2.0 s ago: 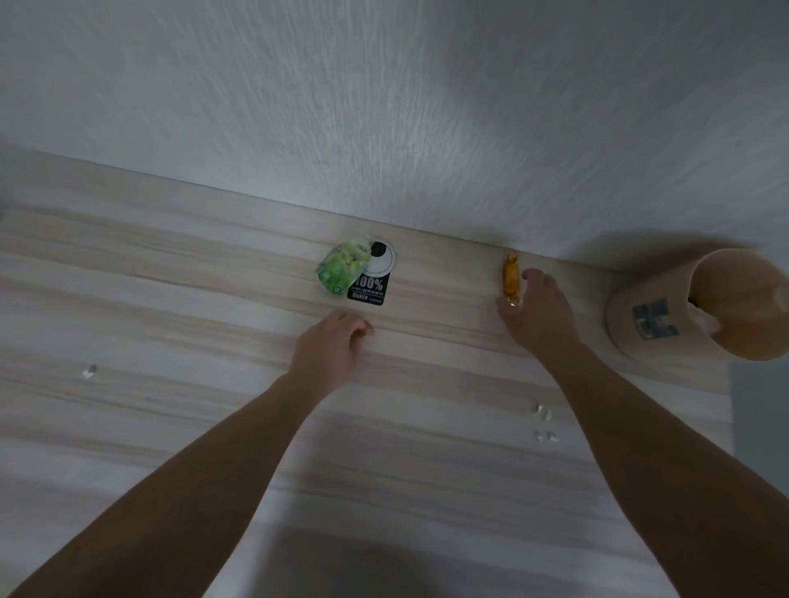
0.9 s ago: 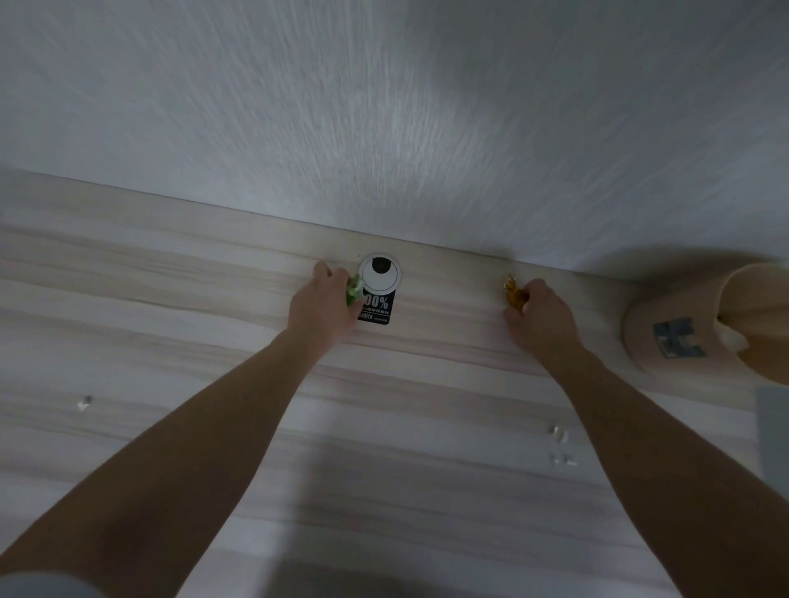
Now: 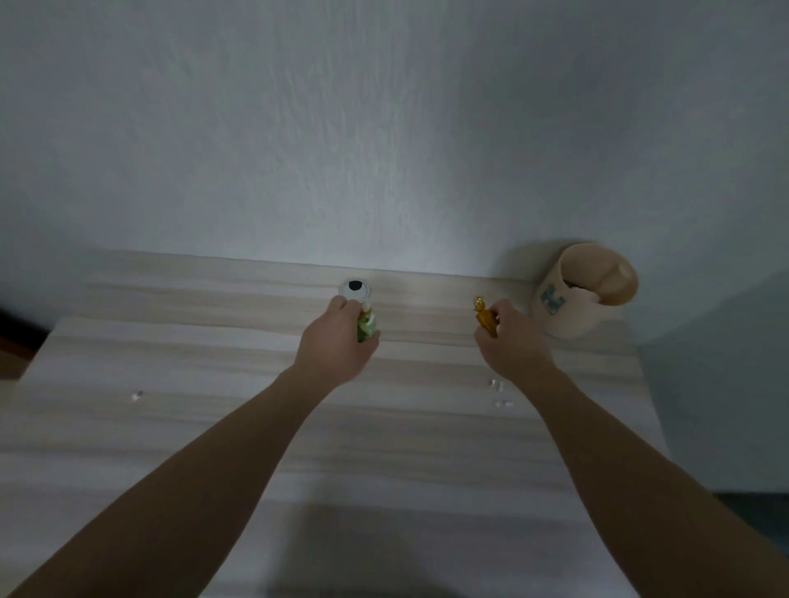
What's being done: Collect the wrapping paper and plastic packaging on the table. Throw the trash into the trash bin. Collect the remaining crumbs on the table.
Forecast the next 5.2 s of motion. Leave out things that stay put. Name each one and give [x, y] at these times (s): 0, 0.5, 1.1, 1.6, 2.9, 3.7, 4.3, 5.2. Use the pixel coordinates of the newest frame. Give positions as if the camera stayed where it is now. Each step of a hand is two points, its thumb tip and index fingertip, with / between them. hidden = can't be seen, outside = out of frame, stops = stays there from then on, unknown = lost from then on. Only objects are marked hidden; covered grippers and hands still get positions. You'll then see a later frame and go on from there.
green plastic wrapper: [366, 324] [441, 368] [589, 317] [619, 265] [599, 298] stops
orange candy wrapper: [486, 317] [594, 402] [758, 383] [764, 346] [653, 275] hidden hidden hidden
left hand: [377, 329]/[359, 322] [453, 386]/[438, 367] [589, 330]/[595, 328] [625, 275]/[635, 256] [528, 262]/[514, 225] [493, 268]/[475, 233] [510, 336]/[491, 300] [499, 405]/[499, 383]
right hand: [482, 328]/[488, 325] [586, 410]/[593, 408] [745, 394]/[755, 395] [757, 355]/[766, 358] [648, 282]/[655, 279] [618, 266]/[628, 237] [612, 333]/[615, 301] [555, 382]/[550, 364]

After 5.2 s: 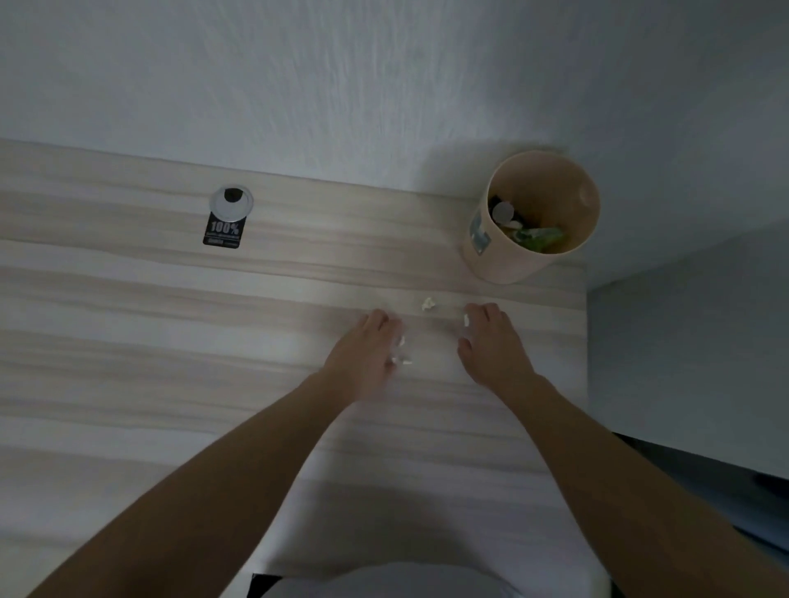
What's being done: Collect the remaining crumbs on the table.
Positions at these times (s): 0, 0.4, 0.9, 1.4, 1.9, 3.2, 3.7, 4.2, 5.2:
pair of white crumbs: [441, 309] [429, 303] [443, 317] [455, 315] [460, 323] [469, 381] hidden hidden [96, 323]
left hand: [390, 364]/[397, 337] [397, 352]/[402, 341] [396, 345]/[401, 344] [380, 343]/[394, 333] [389, 346]/[398, 337] [344, 360]/[359, 363] [205, 338]/[219, 341] outside outside
right hand: [468, 339]/[469, 315] [439, 330]/[440, 302] [438, 318]/[437, 313] [453, 320]/[456, 312] [450, 318]/[454, 320] [463, 378]/[459, 373] [374, 359]/[371, 357] [165, 346]/[162, 347] [86, 323]/[87, 324]

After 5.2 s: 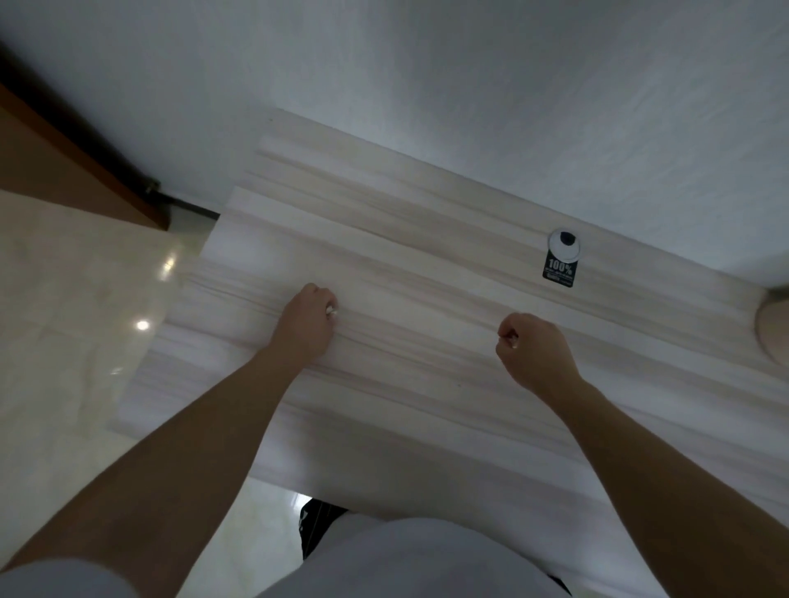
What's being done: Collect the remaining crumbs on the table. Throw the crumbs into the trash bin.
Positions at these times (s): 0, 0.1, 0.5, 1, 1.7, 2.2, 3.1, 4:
pair of white crumbs: [513, 340] [516, 341] [522, 350] [648, 397] outside outside outside outside
left hand: [327, 318]/[330, 310] [327, 320]/[331, 318] [319, 315]/[322, 314] [373, 326]/[386, 322] [661, 408]/[681, 412] outside outside outside
right hand: [505, 339]/[502, 339] [511, 341]/[506, 340] [518, 351]/[513, 350] [578, 378]/[574, 379] outside outside outside outside

